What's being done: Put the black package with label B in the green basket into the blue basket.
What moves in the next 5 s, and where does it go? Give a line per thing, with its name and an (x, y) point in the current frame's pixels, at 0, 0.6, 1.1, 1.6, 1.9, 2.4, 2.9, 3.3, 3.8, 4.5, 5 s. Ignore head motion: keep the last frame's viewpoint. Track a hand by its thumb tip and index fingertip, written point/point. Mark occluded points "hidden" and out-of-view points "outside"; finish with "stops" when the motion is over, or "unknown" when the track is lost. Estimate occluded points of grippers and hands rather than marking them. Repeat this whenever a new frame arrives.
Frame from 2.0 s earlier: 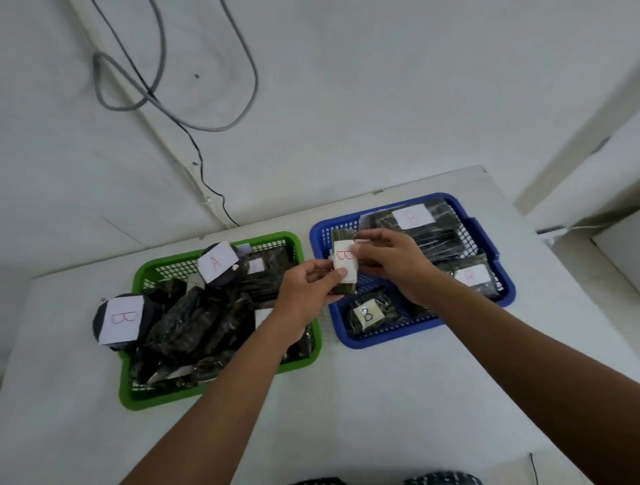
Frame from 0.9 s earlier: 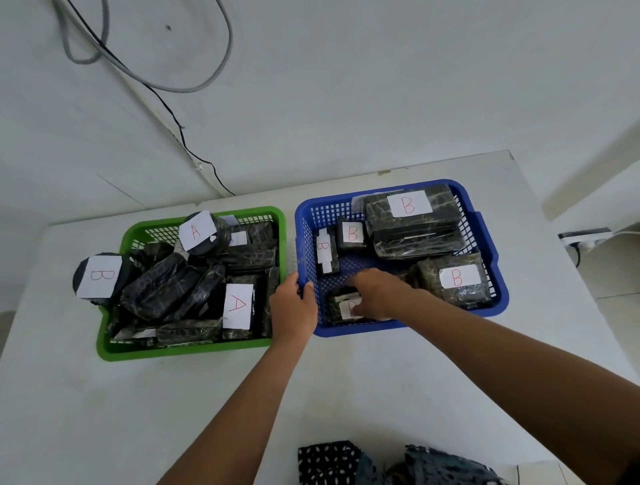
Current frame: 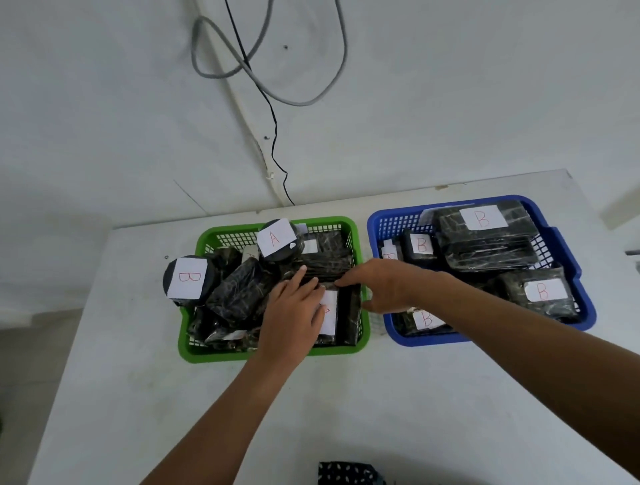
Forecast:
slim black package with label B: (349, 312) (355, 265) (434, 255) (417, 288) (412, 287) (409, 285) (413, 285) (416, 284) stops
flat black package with label B: (326, 268) (326, 268) (326, 268) (326, 268) (326, 268) (326, 268) (322, 268) (319, 269) (320, 253) (390, 259) (444, 319)
left hand: (321, 305)/(320, 290) (325, 271)/(323, 260) (397, 280)/(387, 273) (383, 275)/(368, 253) (382, 276)/(368, 254) (381, 278)/(367, 255) (338, 258)/(333, 242) (305, 281)/(301, 262) (298, 256)/(286, 233) (365, 256)/(358, 249) (386, 291)/(385, 286)
right hand: (361, 302)/(335, 281) (369, 256)/(368, 250) (440, 246)/(449, 228) (418, 285)/(407, 277) (412, 290)/(398, 273) (411, 290)/(401, 269) (371, 261)/(365, 247) (348, 278)/(323, 255) (336, 231)/(331, 240) (408, 251)/(402, 230) (461, 312)/(455, 303)

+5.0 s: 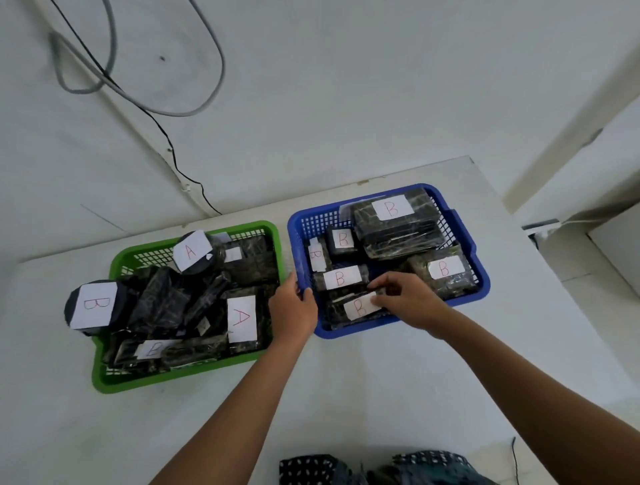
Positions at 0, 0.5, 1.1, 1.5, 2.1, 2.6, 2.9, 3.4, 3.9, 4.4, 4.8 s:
flat black package with stepped label B: (207, 298) (207, 298) (204, 298) (203, 298) (207, 270) (230, 280) (290, 255) (331, 282) (330, 286) hidden hidden
oblong black package with label A: hidden hidden hidden hidden hidden hidden hidden hidden hidden (221, 269) (195, 278)
left hand: (306, 289)/(307, 283) (307, 292)/(310, 297) (219, 290)/(215, 276) (201, 310)/(195, 290) (190, 273)/(187, 261) (230, 286)/(235, 280) (277, 263)/(273, 261) (307, 273)/(285, 250) (299, 273)/(281, 250) (211, 269)/(199, 248) (180, 287)/(165, 262)
right hand: (374, 299)/(369, 290) (362, 305)/(359, 288) (256, 286)/(250, 268) (219, 297)/(206, 277) (225, 245)/(229, 246) (238, 251)/(240, 243) (293, 237)/(298, 224) (324, 282)/(319, 273) (328, 280)/(320, 268) (245, 255)/(241, 245) (239, 276)/(242, 262)

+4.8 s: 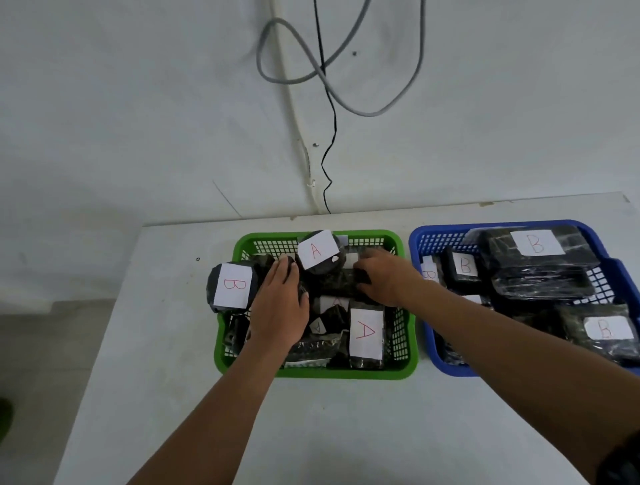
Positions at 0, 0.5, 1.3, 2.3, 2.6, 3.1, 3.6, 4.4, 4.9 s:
oblong black package with label A: (335, 283) (338, 269) (350, 273) (364, 281) stops
bulky black package with label A: hidden hidden hidden (281, 278) (287, 278) (286, 285) (295, 289) (307, 296) (307, 296)
round black package with label B: (233, 286) (233, 286) (233, 286) (232, 285) (233, 285) (232, 285) (231, 285) (427, 265) (504, 267)
left hand: (305, 285)/(291, 257) (316, 248)/(316, 266) (301, 268)/(293, 255) (235, 293)/(221, 272) (244, 280)/(228, 261) (260, 259)/(257, 250) (240, 280)/(214, 268) (418, 253)/(401, 255) (431, 280)/(411, 268)
right hand: (358, 284)/(358, 269) (357, 279)/(356, 260) (364, 274)/(365, 263) (265, 284)/(289, 271) (301, 266)/(293, 273) (289, 270)/(294, 260) (291, 276)/(296, 268) (458, 267)/(452, 257) (535, 252)/(526, 240)

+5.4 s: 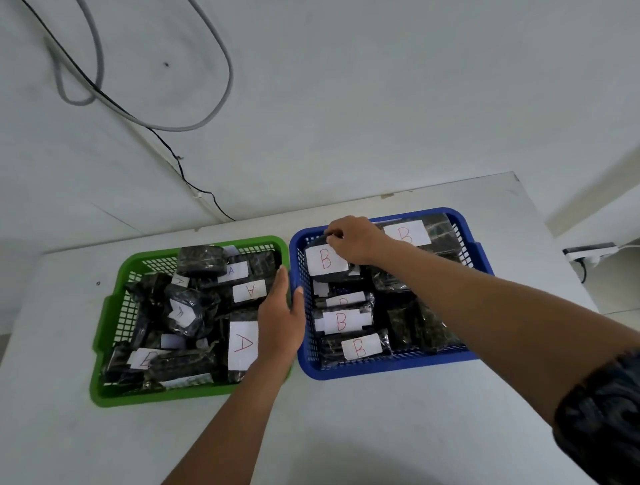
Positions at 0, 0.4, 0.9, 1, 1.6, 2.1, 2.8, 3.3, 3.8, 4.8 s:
flat black pouch with small label A: hidden hidden hidden hidden hidden (169, 300) (167, 289) (160, 282) (200, 297) hidden
small shiny black package with label B: (144, 359) (144, 359) (144, 359) (144, 359) (144, 359) (144, 359) (144, 359) (144, 359) (144, 359) (121, 330)
left hand: (298, 286)/(280, 265) (298, 286)/(279, 264) (247, 277)/(238, 255) (222, 286)/(213, 263) (103, 321)/(94, 297) (102, 329)/(97, 302) (112, 298)/(120, 282) (118, 304)/(131, 299) (104, 311)/(111, 303) (88, 331)/(91, 312)
right hand: (332, 234)/(326, 239) (318, 271)/(322, 237) (300, 260)/(303, 237) (270, 268)/(273, 243) (120, 303)/(129, 279) (135, 315)/(147, 307) (158, 285)/(156, 273) (138, 290)/(168, 264) (172, 290)/(165, 271) (122, 309)/(130, 301)

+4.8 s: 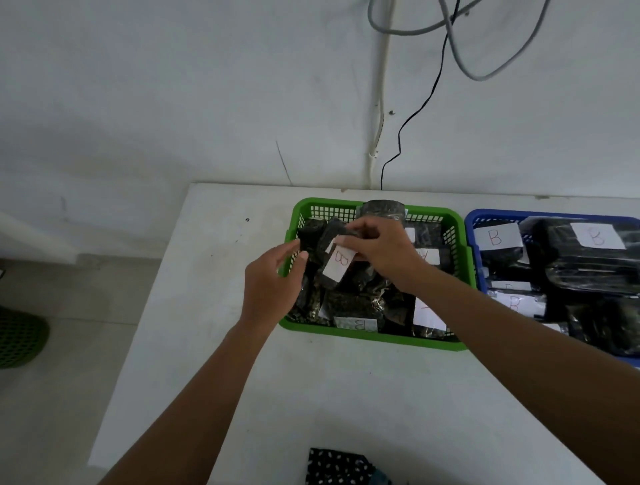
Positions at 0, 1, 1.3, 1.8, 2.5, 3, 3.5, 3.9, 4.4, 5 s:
small shiny black package with label B: (338, 260) (552, 301) (527, 306) stops
thin black package with red label A: hidden hidden hidden hidden (302, 297) (307, 289) (350, 266) (374, 259) (381, 278) (381, 278)
square black package with label A: hidden hidden hidden hidden hidden hidden hidden hidden (300, 301) (299, 271)
left hand: (304, 254)/(298, 239) (498, 303)/(461, 278) (490, 303)/(457, 284) (492, 300)/(469, 281) (305, 312)/(292, 291) (306, 297)/(301, 277) (320, 262)/(310, 252) (312, 267)/(302, 252) (282, 276)/(281, 262) (282, 273)/(283, 261)
right hand: (339, 241)/(344, 235) (551, 295)/(542, 289) (522, 297)/(508, 294) (528, 288)/(519, 255) (325, 287)/(318, 270) (311, 262)/(315, 273) (372, 265)/(353, 254) (394, 249)/(383, 243) (311, 285)/(302, 278) (305, 291)/(301, 251)

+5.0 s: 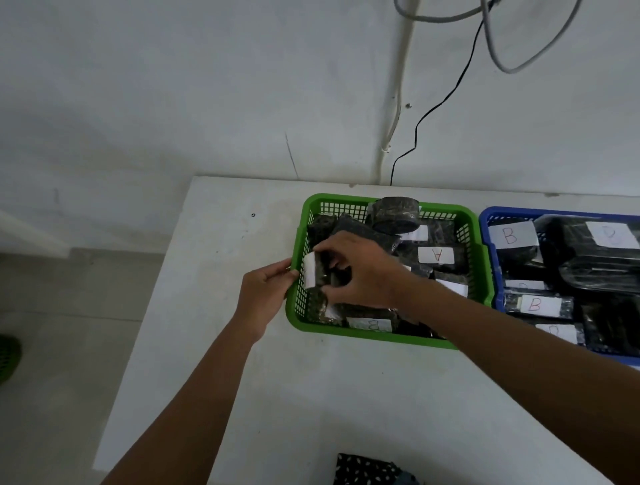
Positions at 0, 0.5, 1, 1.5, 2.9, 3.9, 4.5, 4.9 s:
square black package with label A: (316, 270) (348, 253) (446, 239) (457, 244) (462, 232) stops
small taped black package with tiny label A: hidden hidden hidden hidden (419, 256) (419, 265) (434, 252) (414, 280)
left hand: (295, 271)/(295, 259) (331, 257)/(325, 245) (436, 231)/(426, 214) (458, 229)/(452, 214) (394, 308)/(401, 287) (385, 305)/(385, 292) (429, 244)/(418, 232) (421, 270)/(415, 247)
right hand: (322, 290)/(316, 249) (366, 256)/(368, 240) (455, 239)/(455, 219) (495, 251)/(487, 249) (446, 279)/(452, 247) (433, 281)/(427, 252) (448, 288)/(463, 243) (460, 311)/(451, 259)

